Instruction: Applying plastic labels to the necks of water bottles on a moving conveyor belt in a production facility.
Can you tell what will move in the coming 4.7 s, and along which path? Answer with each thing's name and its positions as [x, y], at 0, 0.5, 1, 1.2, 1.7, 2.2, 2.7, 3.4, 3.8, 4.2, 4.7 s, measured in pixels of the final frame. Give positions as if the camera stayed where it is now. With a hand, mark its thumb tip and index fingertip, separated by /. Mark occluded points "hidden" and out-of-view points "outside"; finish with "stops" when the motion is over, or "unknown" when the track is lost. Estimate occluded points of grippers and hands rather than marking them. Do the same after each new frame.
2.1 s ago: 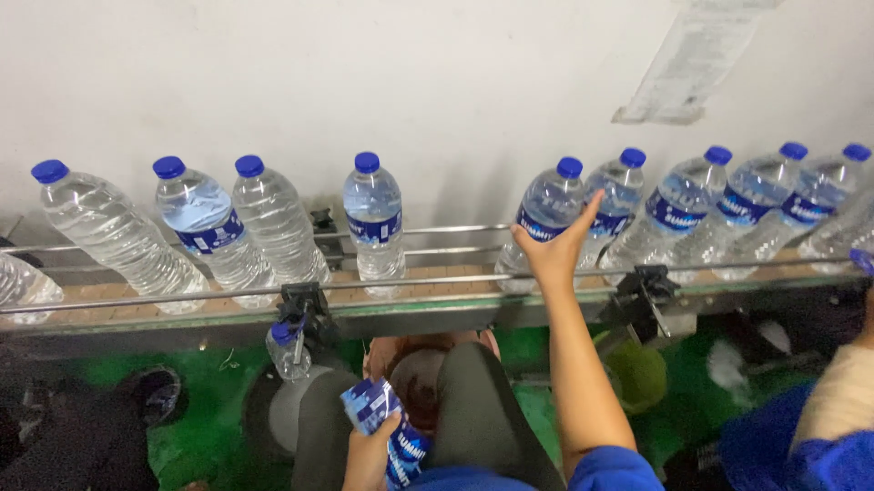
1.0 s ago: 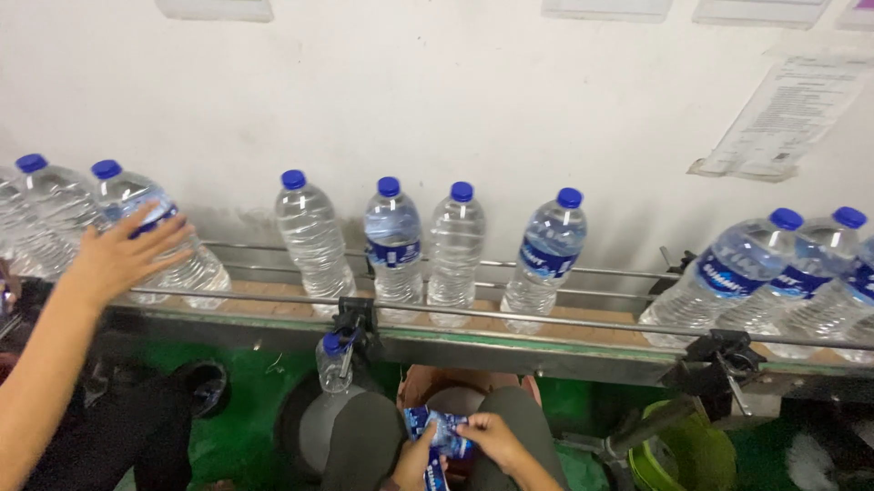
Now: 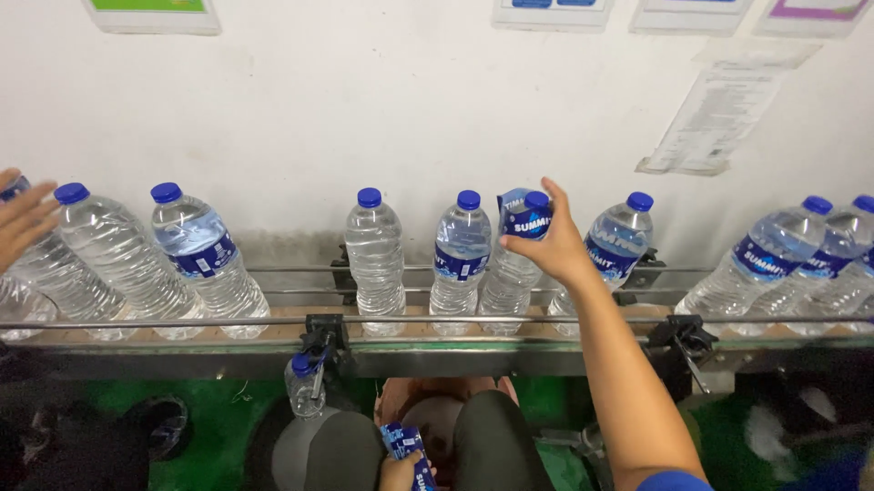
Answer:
blue plastic label sleeve: [526, 218] [585, 262] [786, 251] stops
blue plastic label sleeve: hidden hidden [440, 432] [486, 285] [538, 203] [591, 252] [842, 240] stops
blue plastic label sleeve: hidden hidden hidden hidden hidden hidden [428, 449] [455, 222] [515, 216] [556, 235] [604, 266]
left hand: [419, 450]/[420, 454] [430, 452]/[418, 460] [427, 435]/[432, 455] [438, 444]/[438, 450] [428, 441]/[422, 451] [428, 446]/[420, 458] [419, 432]/[421, 452] [430, 448]/[426, 451] stops
right hand: [504, 236]/[549, 175] [541, 282]/[616, 242] [442, 434]/[445, 438] [500, 328]/[491, 335] [543, 221]/[572, 178] [562, 268]/[651, 237] [425, 448]/[425, 450] [458, 235]/[465, 188] [501, 242]/[569, 180] [534, 252]/[600, 199] [580, 271]/[659, 227]

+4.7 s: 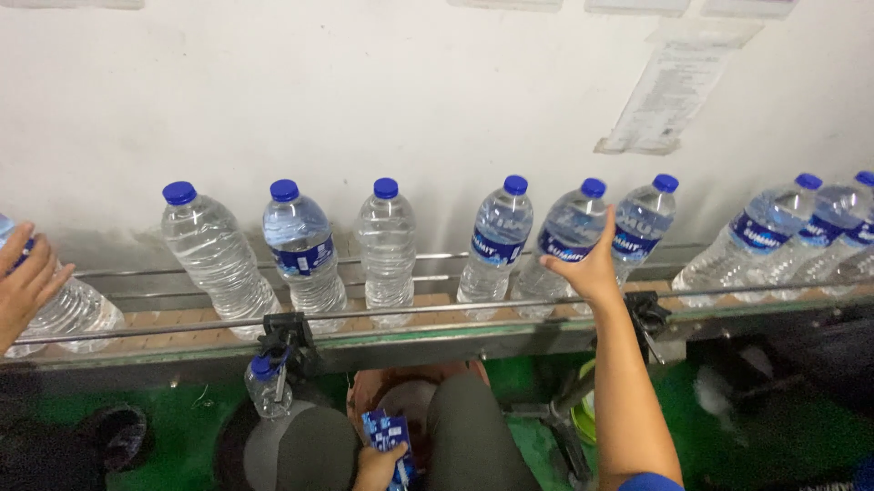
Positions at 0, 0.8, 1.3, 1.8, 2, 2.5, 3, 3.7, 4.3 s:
blue plastic label sleeve: [563, 248] [590, 239] [622, 229] stops
blue plastic label sleeve: hidden [516, 163] [504, 199] [551, 246] [590, 234] stops
blue plastic label sleeve: hidden hidden hidden hidden hidden [476, 263] [533, 190] [748, 232] [748, 232]
left hand: [405, 436]/[399, 441] [400, 428]/[407, 424] [392, 421]/[389, 424] [397, 423]/[391, 423] [399, 418]/[394, 422] [416, 426]/[420, 433] [408, 429]/[394, 425] [410, 428]/[397, 433] [404, 420]/[407, 429]
right hand: [541, 251]/[615, 204] [496, 199]/[511, 202] [499, 226]/[533, 154] [532, 256]/[610, 211] [480, 333]/[510, 317] [495, 290]/[494, 296] [523, 201]/[552, 155] [557, 266]/[627, 248] [442, 309]/[443, 314]

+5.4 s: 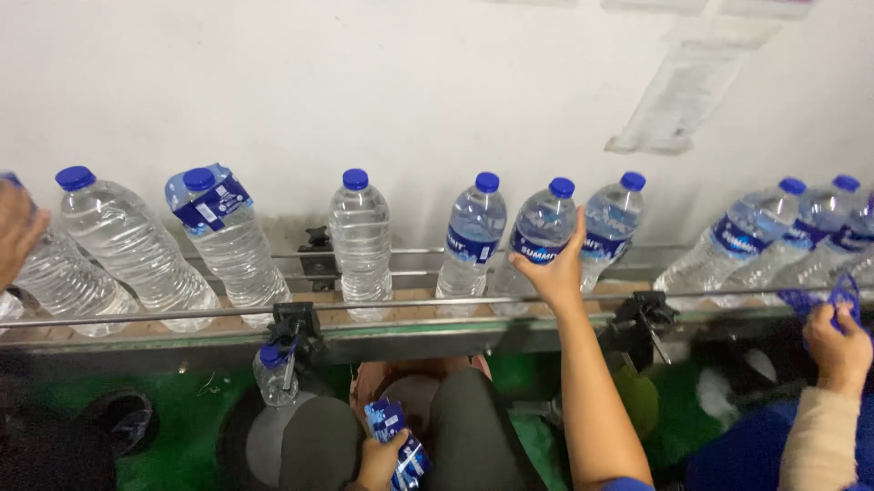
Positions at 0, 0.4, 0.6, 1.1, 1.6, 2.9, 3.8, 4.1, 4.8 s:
blue plastic label sleeve: [537, 248] [588, 241] [588, 241] [588, 241] [588, 241] [588, 241] [588, 241] [588, 241] hidden
blue plastic label sleeve: hidden [406, 435] [418, 394] [481, 197] [550, 188] [785, 194] stops
blue plastic label sleeve: hidden hidden hidden hidden hidden [449, 197] [555, 230] [578, 233] [672, 247]
left hand: [404, 427]/[397, 428] [397, 415]/[399, 418] [402, 413]/[408, 422] [410, 422]/[402, 418] [406, 423]/[405, 432] [410, 424]/[407, 421] [412, 430]/[403, 427] [411, 430]/[407, 425] [411, 423]/[414, 438]
right hand: [513, 251]/[585, 205] [407, 427]/[415, 429] [423, 392]/[421, 393] [467, 207]/[469, 180] [523, 201]/[593, 157] [445, 217]/[452, 173] [527, 234]/[596, 196] [545, 247]/[604, 194] [429, 388]/[430, 389]

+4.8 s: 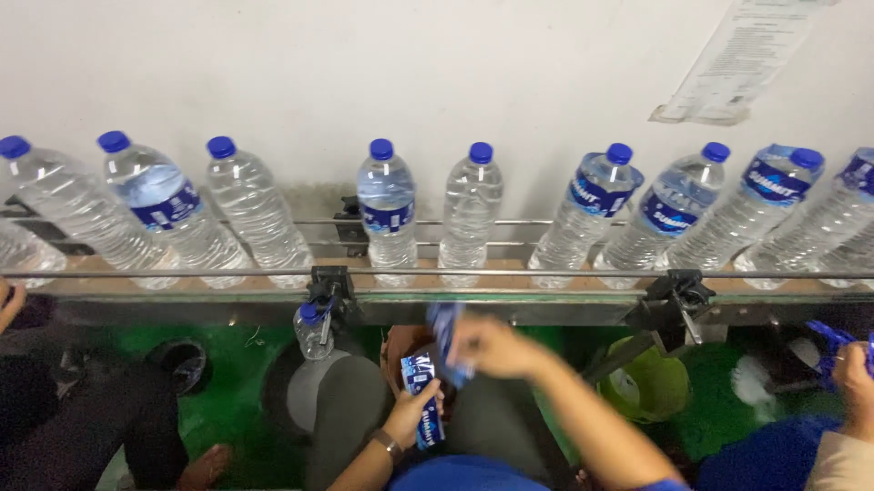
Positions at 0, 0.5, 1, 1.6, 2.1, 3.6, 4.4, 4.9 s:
blue plastic label sleeve: [448, 341] [529, 171] [627, 192] [712, 216] [819, 197] stops
blue plastic label sleeve: hidden hidden hidden hidden hidden [426, 398] [538, 164] [610, 170]
right hand: [455, 347]/[455, 349] [508, 187]/[518, 143] [546, 203]/[632, 158] [602, 213]/[699, 167] [554, 288]/[580, 286] [426, 392]/[437, 391] [527, 177]/[540, 152] [583, 179]/[667, 139]

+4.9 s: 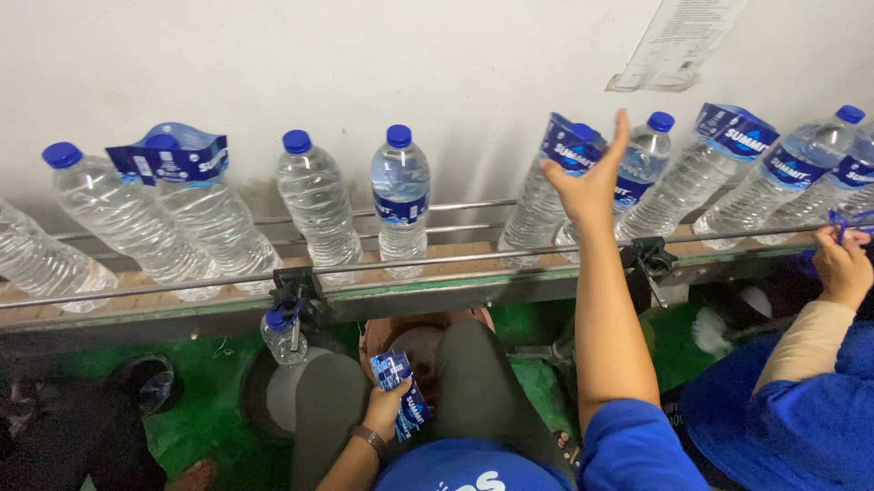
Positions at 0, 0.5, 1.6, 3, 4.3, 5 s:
blue plastic label sleeve: [571, 147] [595, 189] [684, 186] [684, 186] [684, 186] hidden
blue plastic label sleeve: hidden hidden [470, 157] [771, 176] stops
blue plastic label sleeve: hidden hidden hidden [485, 169] [590, 185] outside
right hand: [545, 157]/[623, 110] [563, 207]/[642, 187] [467, 167]/[475, 122] [483, 200]/[490, 203] [559, 184]/[653, 143] [414, 383]/[415, 382]

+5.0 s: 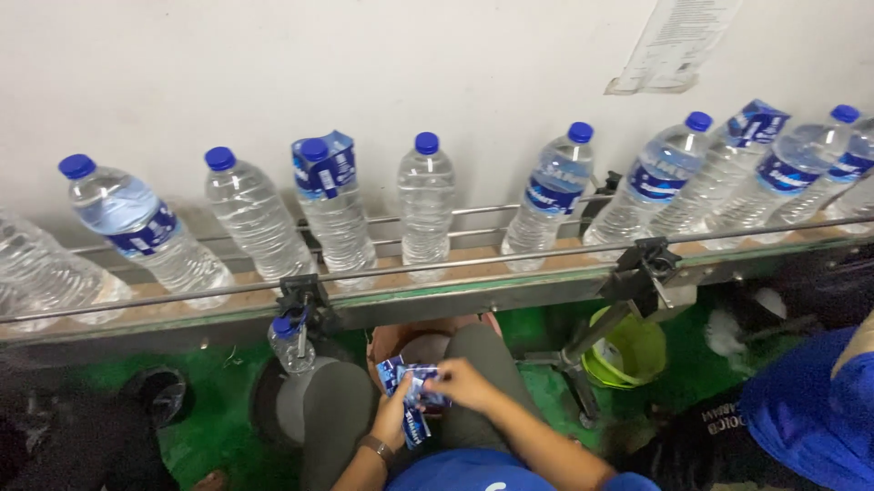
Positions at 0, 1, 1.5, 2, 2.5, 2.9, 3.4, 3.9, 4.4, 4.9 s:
blue plastic label sleeve: [423, 382] [521, 147] [767, 116] stops
blue plastic label sleeve: hidden hidden [418, 389] [476, 140] [529, 157] [556, 195] [612, 179] stops
blue plastic label sleeve: hidden hidden hidden hidden hidden hidden hidden [421, 385] [482, 138] [539, 147]
right hand: [420, 389]/[421, 389] [503, 167]/[522, 116] [419, 381]/[427, 385] [471, 150]/[482, 149] [505, 166]/[557, 116] [521, 206]/[599, 157] [430, 365]/[443, 332] [418, 375]/[426, 376] [475, 142]/[483, 130] [512, 164]/[576, 110]

